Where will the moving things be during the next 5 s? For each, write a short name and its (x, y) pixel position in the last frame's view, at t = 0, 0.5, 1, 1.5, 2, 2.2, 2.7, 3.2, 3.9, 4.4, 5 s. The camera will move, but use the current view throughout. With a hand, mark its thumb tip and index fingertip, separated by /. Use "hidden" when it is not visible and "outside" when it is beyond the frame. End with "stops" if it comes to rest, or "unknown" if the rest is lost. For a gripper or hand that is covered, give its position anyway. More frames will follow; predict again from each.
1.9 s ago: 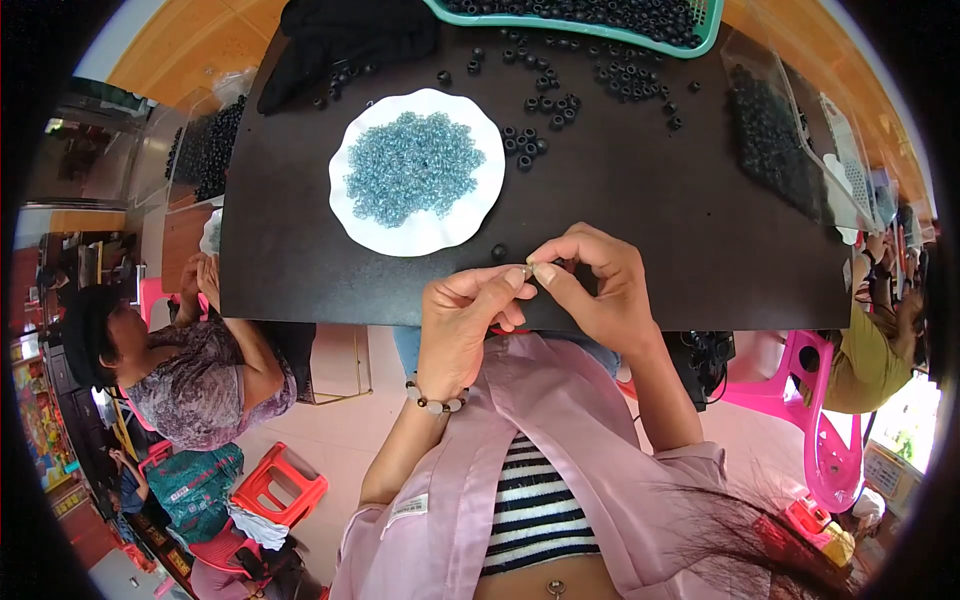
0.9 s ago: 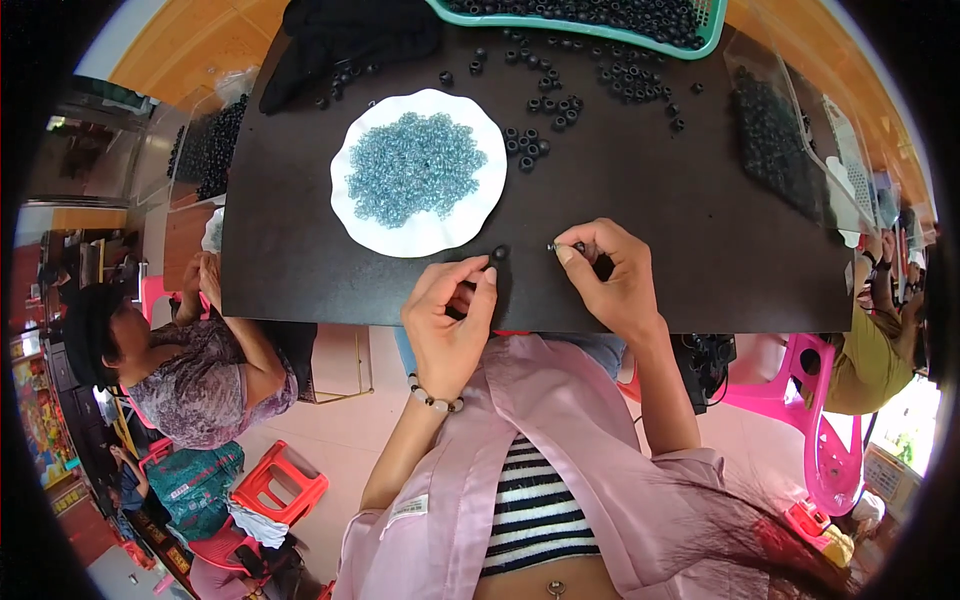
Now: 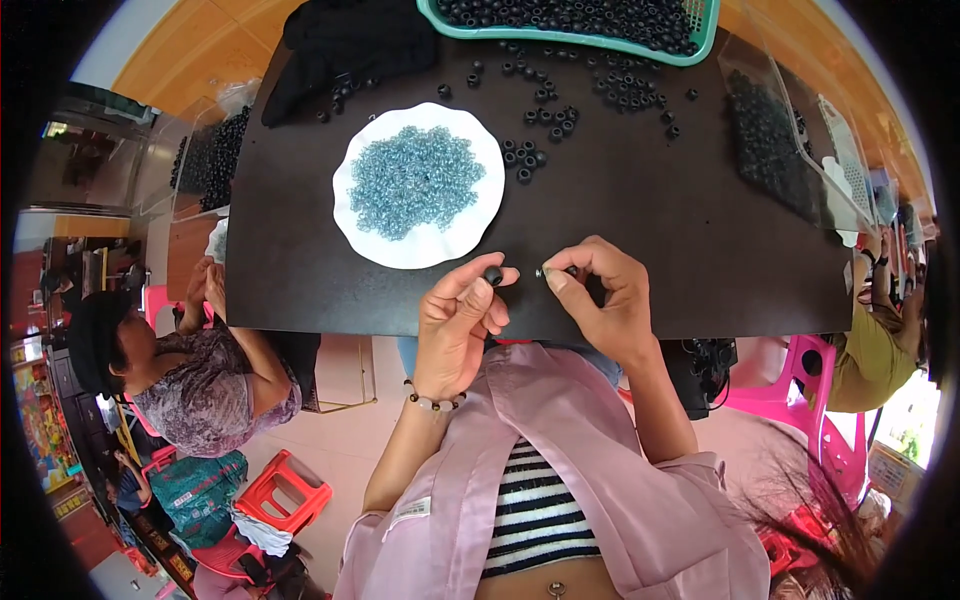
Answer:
large black bead: (492, 274) (502, 280) (512, 287) (512, 271) (490, 275) (486, 274) (502, 273) (505, 283) (522, 296) (520, 297) (518, 318)
small clear blue bead: (538, 271) (513, 282) hidden hidden hidden hidden hidden hidden hidden hidden hidden
small black bead cap: (571, 270) (545, 284) (545, 284) hidden hidden hidden (600, 235) (581, 256) (536, 297) (530, 295) hidden
left hand: (484, 282)/(496, 257) (485, 288)/(504, 268) (500, 294)/(515, 277) (493, 276)/(514, 259) (477, 280)/(496, 258) (470, 280)/(490, 260) (485, 276)/(505, 262) (488, 288)/(511, 271) (507, 304)/(528, 285) (507, 305)/(524, 283) (510, 320)/(522, 297)
right hand: (559, 276)/(556, 270) (533, 289)/(534, 283) (532, 293)/(533, 283) (554, 252)/(544, 240) (590, 231)/(572, 218) (594, 225)/(578, 216) (615, 234)/(594, 225) (592, 255)/(583, 243) (545, 304)/(544, 291) (537, 303)/(539, 293) (526, 328)/(524, 285)

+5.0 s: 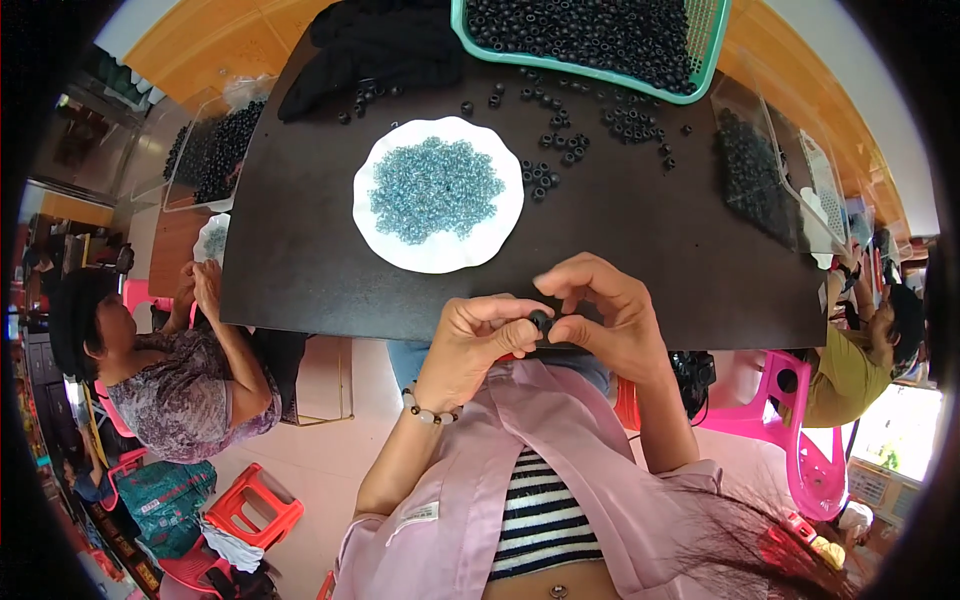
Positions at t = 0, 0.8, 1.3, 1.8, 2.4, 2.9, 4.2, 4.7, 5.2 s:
large black bead: (540, 321) (538, 328) (538, 336) (543, 349) (538, 321) (544, 321) hidden hidden hidden
bunch of loose black beads: (631, 123) (631, 123) (631, 123) (631, 123) (631, 123) (631, 123) (631, 123) (619, 123) (579, 143)
left hand: (531, 324)/(539, 304) (519, 324)/(537, 336) (521, 334)/(538, 344) (530, 351)/(549, 347) (516, 318)/(537, 335) (528, 316)/(543, 334) (501, 298)/(517, 284) (500, 299)/(523, 290) (502, 299)/(525, 292)
right hand: (551, 329)/(547, 290) (551, 351)/(524, 311) (532, 350)/(515, 315) (534, 359)/(523, 329) (545, 360)/(520, 298) (540, 328)/(530, 305) (666, 140)/(681, 118) (628, 136)/(652, 114) (585, 164)/(594, 124)

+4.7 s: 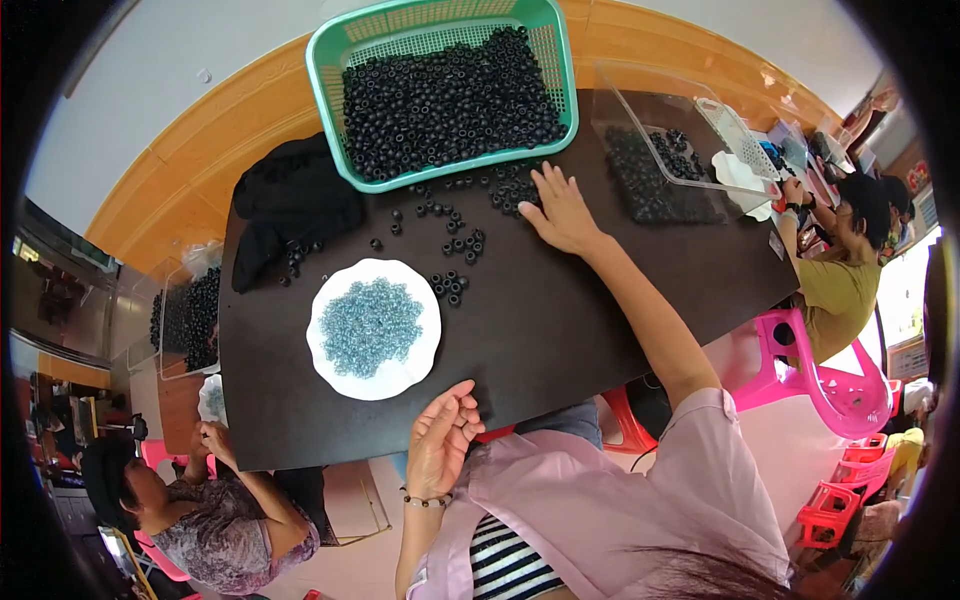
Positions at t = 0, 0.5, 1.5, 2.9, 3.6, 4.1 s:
bunch of loose black beads: (513, 195) (478, 235) (473, 249) stops
small black bead cap: hidden hidden hidden (515, 284) (496, 295) (496, 295)
right hand: (525, 204)/(541, 171) (491, 252)/(488, 209) (508, 197)/(494, 189) (525, 281)/(520, 272) (521, 266)/(516, 250) (513, 272)/(509, 256)

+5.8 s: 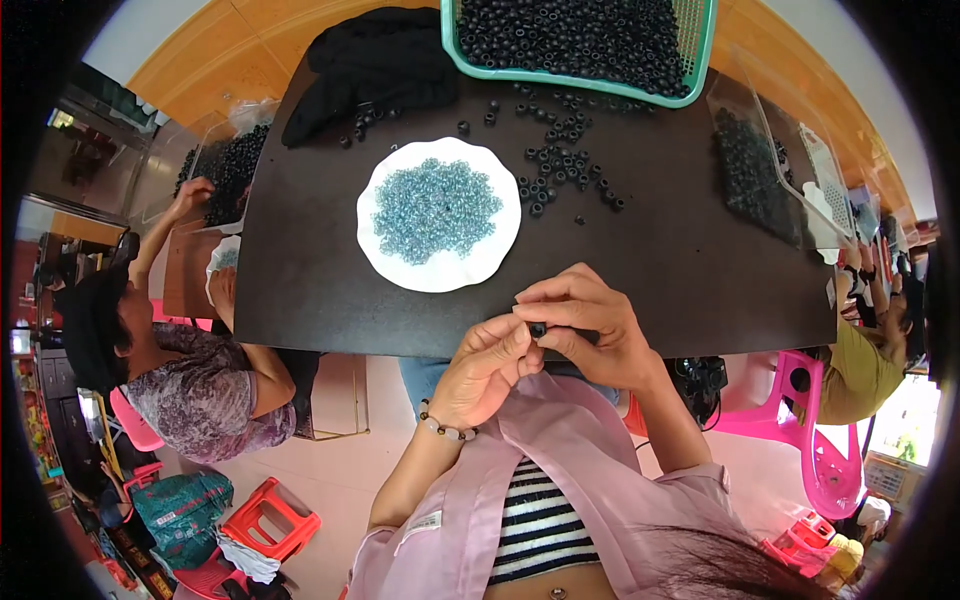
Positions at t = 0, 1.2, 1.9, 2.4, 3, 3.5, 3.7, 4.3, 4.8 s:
large black bead: (537, 328) (446, 332) (442, 301) (469, 311) (488, 314) (503, 315) (508, 327) (517, 317) (523, 310)
small clear blue bead: hidden hidden (458, 254) (471, 307) (488, 314) (503, 315) (508, 327) hidden hidden
left hand: (518, 326)/(542, 319) (444, 340)/(443, 324) (428, 310)/(445, 298) (455, 317)/(471, 303) (471, 322)/(488, 305) (486, 318)/(504, 309) (493, 326)/(514, 316) (527, 334)/(539, 337) (507, 314)/(527, 312)
right hand: (545, 335)/(527, 311) (479, 250)/(468, 250) (470, 256)/(466, 250) (480, 310)/(475, 299) (500, 325)/(486, 300) (515, 327)/(505, 302) (518, 335)/(507, 314) (538, 329)/(527, 321) (528, 311)/(518, 297)

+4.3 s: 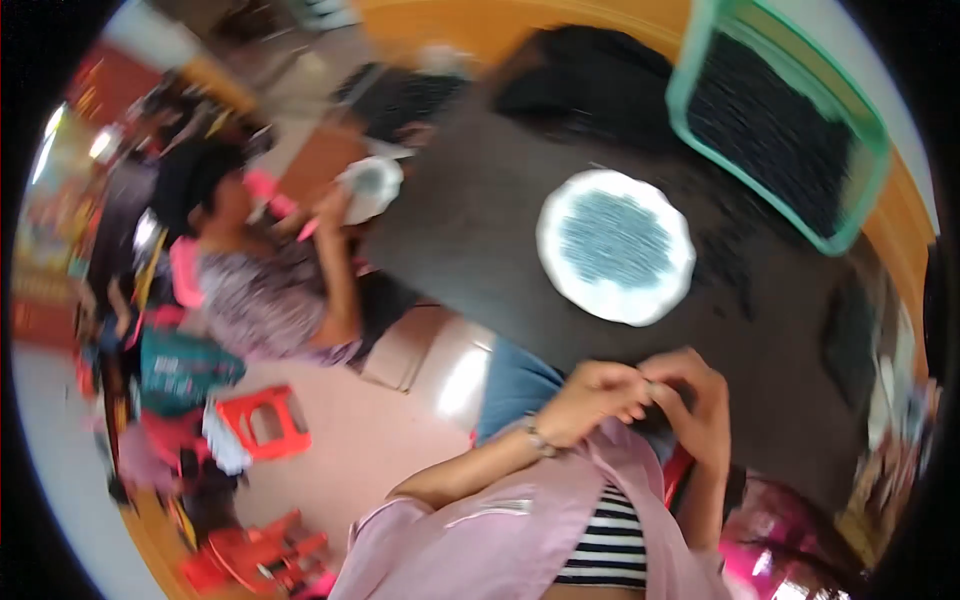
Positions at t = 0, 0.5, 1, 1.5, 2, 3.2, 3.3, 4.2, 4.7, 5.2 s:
large black bead: (645, 369) (652, 365) (629, 365) (629, 361) (631, 361) (643, 378) (642, 378) (637, 419) (633, 508) (660, 414)
small black bead cap: (718, 312) (718, 312) (718, 312) (721, 310) (699, 347) (658, 382) (658, 382) (647, 425) hidden hidden
left hand: (642, 387)/(647, 393) (637, 362)/(651, 368) (618, 360)/(635, 367) (617, 355)/(635, 363) (619, 354)/(635, 363) (629, 375)/(643, 376) (628, 375)/(643, 374) (628, 416)/(637, 406) (621, 500)/(622, 494) (652, 412)/(653, 414)
right hand: (658, 387)/(653, 376) (656, 368)/(654, 352) (743, 350)/(742, 341) (725, 315)/(728, 305) (703, 353)/(698, 341) (660, 390)/(665, 373) (659, 390)/(665, 373) (651, 436)/(633, 401) (639, 503)/(635, 481) (659, 424)/(657, 396)

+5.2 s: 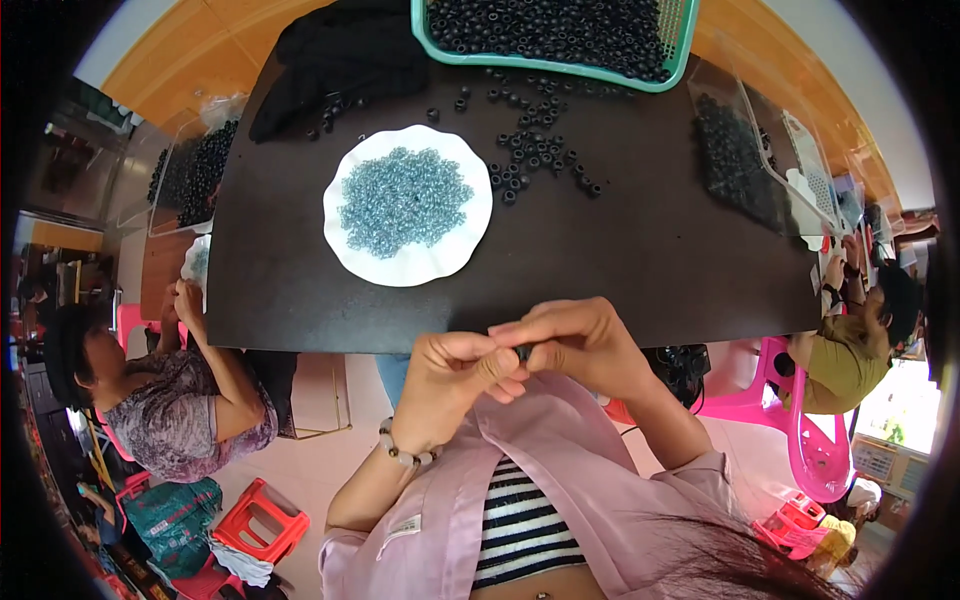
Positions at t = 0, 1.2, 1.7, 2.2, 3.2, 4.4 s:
large black bead: hidden hidden hidden hidden (488, 310) (439, 309)
left hand: (513, 354)/(520, 352) (505, 310)/(518, 287) (506, 310)/(520, 290) (505, 312)/(521, 292) (471, 312)/(491, 315) (424, 313)/(445, 303)
right hand: (528, 363)/(506, 336) (686, 210)/(683, 184) (743, 135)/(750, 120) (575, 171)/(572, 149) (501, 318)/(501, 300) (522, 233)/(515, 223)

